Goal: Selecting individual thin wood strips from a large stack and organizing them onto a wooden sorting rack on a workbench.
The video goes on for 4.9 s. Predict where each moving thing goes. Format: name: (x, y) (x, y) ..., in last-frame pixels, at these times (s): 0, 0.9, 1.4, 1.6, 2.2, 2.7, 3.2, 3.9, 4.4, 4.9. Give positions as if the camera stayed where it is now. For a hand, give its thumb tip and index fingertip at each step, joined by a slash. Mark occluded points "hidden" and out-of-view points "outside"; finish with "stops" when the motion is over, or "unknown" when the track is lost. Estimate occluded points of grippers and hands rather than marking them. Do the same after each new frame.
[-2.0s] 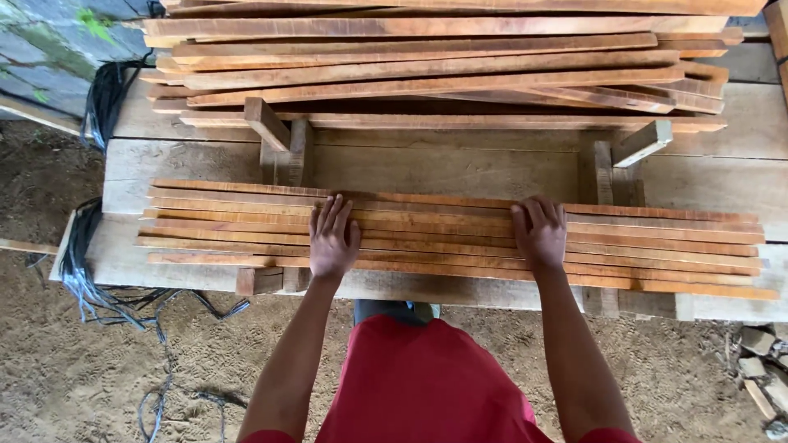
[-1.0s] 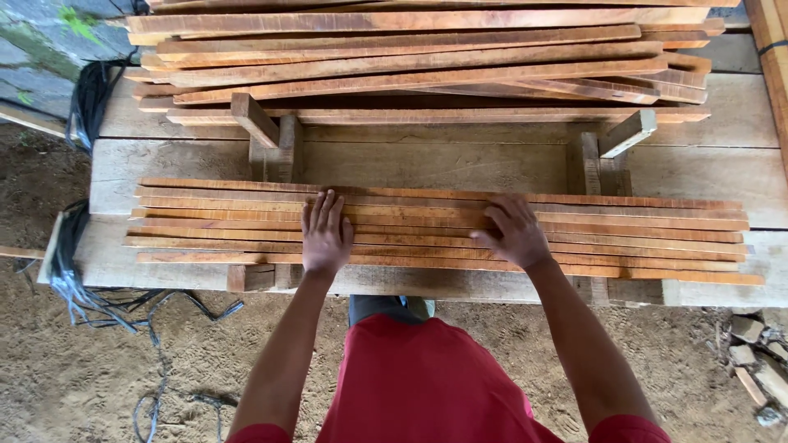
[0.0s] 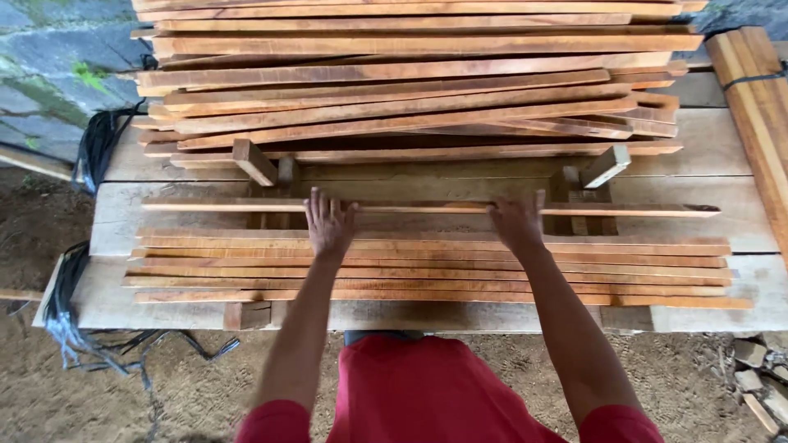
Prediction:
thin wood strip: (431, 207) (432, 193) (444, 189) stops
thin wood strip: (432, 237) (432, 237) (432, 237) (444, 234) (442, 220) (446, 218) (448, 222) (446, 196) (447, 206) (447, 206)
thin wood strip: (432, 246) (432, 246) (432, 246) (432, 246) (432, 246) (432, 246) (432, 246) (432, 246) (451, 247) (445, 242)
left hand: (356, 202)/(338, 196) (352, 209)/(337, 190) (374, 224)/(372, 223) (376, 228)/(365, 221) (373, 224)/(363, 218) (365, 222)/(360, 211) (362, 224)/(358, 209) (363, 231)/(357, 205) (370, 240)/(364, 220) (370, 235)/(364, 228)
right hand: (489, 205)/(493, 192) (488, 219)/(515, 191) (480, 223)/(494, 213) (476, 232)/(491, 224) (478, 223)/(491, 225) (480, 229)/(494, 210) (493, 217)/(518, 211) (515, 222)/(532, 194) (475, 248)/(487, 241) (472, 236)/(487, 225)

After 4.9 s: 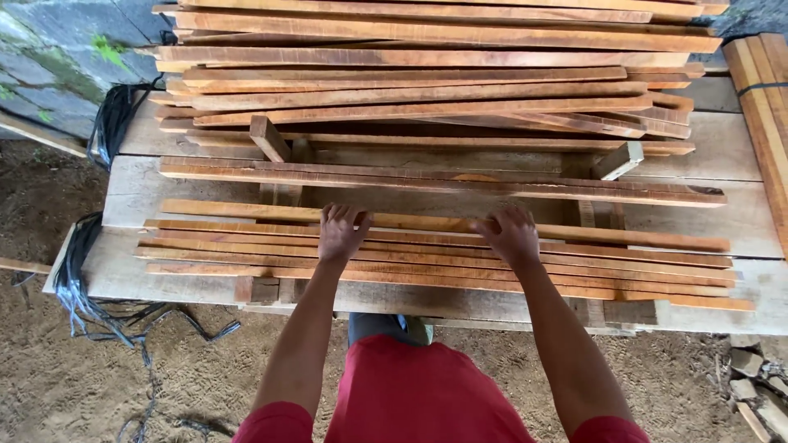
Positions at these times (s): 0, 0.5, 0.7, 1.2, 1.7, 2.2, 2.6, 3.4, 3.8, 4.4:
thin wood strip: (446, 224) (461, 224) (459, 226) (457, 217) (447, 200) stops
thin wood strip: (438, 239) (438, 239) (438, 239) (438, 239) (438, 239) (439, 249) (441, 240) (441, 208) stops
left hand: (372, 217)/(366, 210) (377, 218)/(371, 208) (373, 216)/(369, 211) (369, 217)/(365, 211) (369, 223)/(364, 199) (375, 238)/(377, 231) (377, 236)/(379, 229) (371, 230)/(369, 207) (371, 228)/(369, 203) (370, 229)/(373, 227)
right hand: (473, 226)/(490, 216) (484, 234)/(492, 220) (484, 231)/(490, 219) (490, 220)/(506, 215) (499, 224)/(507, 202) (464, 256)/(483, 249) (472, 251)/(483, 231) (486, 228)/(500, 213) (492, 230)/(501, 210) (475, 241)/(494, 248)

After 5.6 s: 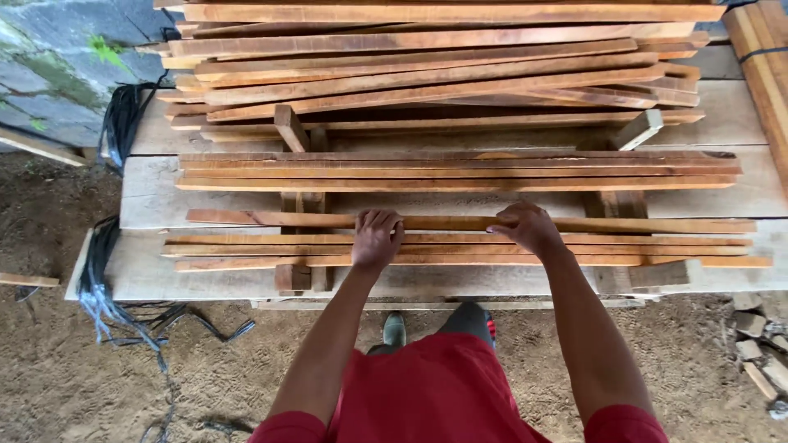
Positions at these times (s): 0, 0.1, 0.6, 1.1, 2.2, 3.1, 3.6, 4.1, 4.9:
thin wood strip: (468, 223) (467, 223) (477, 212) (488, 201) (494, 190) stops
thin wood strip: (458, 239) (458, 239) (458, 239) (458, 239) (468, 226) (476, 200) (479, 202) (465, 197) (465, 197)
thin wood strip: (454, 249) (454, 249) (454, 249) (454, 249) (454, 249) (454, 249) (454, 249) (467, 238) (465, 221)
left hand: (399, 223)/(399, 222) (399, 223)/(399, 221) (401, 223)/(402, 200) (392, 230)/(397, 202) (409, 228)/(404, 217) (401, 222)/(399, 196) (401, 225)/(401, 196) (415, 238)/(412, 230) (387, 224)/(389, 212)
right hand: (484, 232)/(491, 217) (491, 230)/(494, 221) (496, 217)/(506, 216) (528, 215)/(537, 206) (504, 236)/(518, 220) (525, 214)/(541, 196) (519, 249)/(529, 230) (511, 239)/(526, 244) (526, 229)/(533, 218)

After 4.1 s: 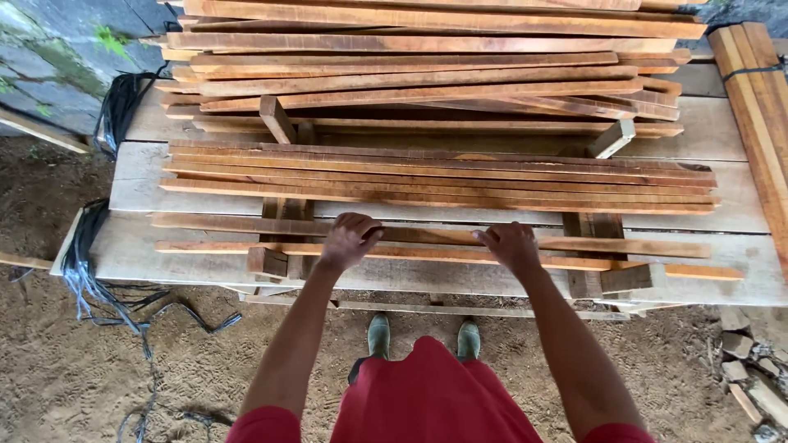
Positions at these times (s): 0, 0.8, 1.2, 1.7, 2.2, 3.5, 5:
thin wood strip: (441, 155) (441, 155) (441, 155) (431, 144) (430, 143) (440, 141) (440, 141)
thin wood strip: (441, 164) (441, 164) (441, 164) (431, 151) (430, 151) (439, 150) (439, 150)
thin wood strip: (443, 172) (443, 172) (443, 172) (432, 158) (431, 160) (441, 158) (441, 158)
thin wood strip: (438, 181) (438, 181) (438, 181) (427, 165) (426, 168) (435, 167) (435, 167)
thin wood strip: (447, 190) (447, 190) (447, 190) (434, 166) (433, 174) (444, 176) (444, 176)
thin wood strip: (431, 235) (431, 218) (430, 201) (422, 193) (421, 196) (430, 192) (430, 192)
thin wood strip: (448, 253) (448, 253) (448, 253) (448, 253) (448, 253) (450, 234) (440, 216)
left hand: (380, 232)/(379, 225) (354, 218)/(357, 206) (341, 202)/(348, 177) (358, 208)/(371, 151) (359, 206)/(370, 153) (379, 240)/(363, 221) (358, 217)/(358, 177)
right hand: (476, 239)/(492, 245) (493, 230)/(501, 220) (506, 210)/(508, 179) (476, 213)/(475, 159) (482, 217)/(478, 158) (478, 247)/(485, 232) (470, 219)/(486, 183)

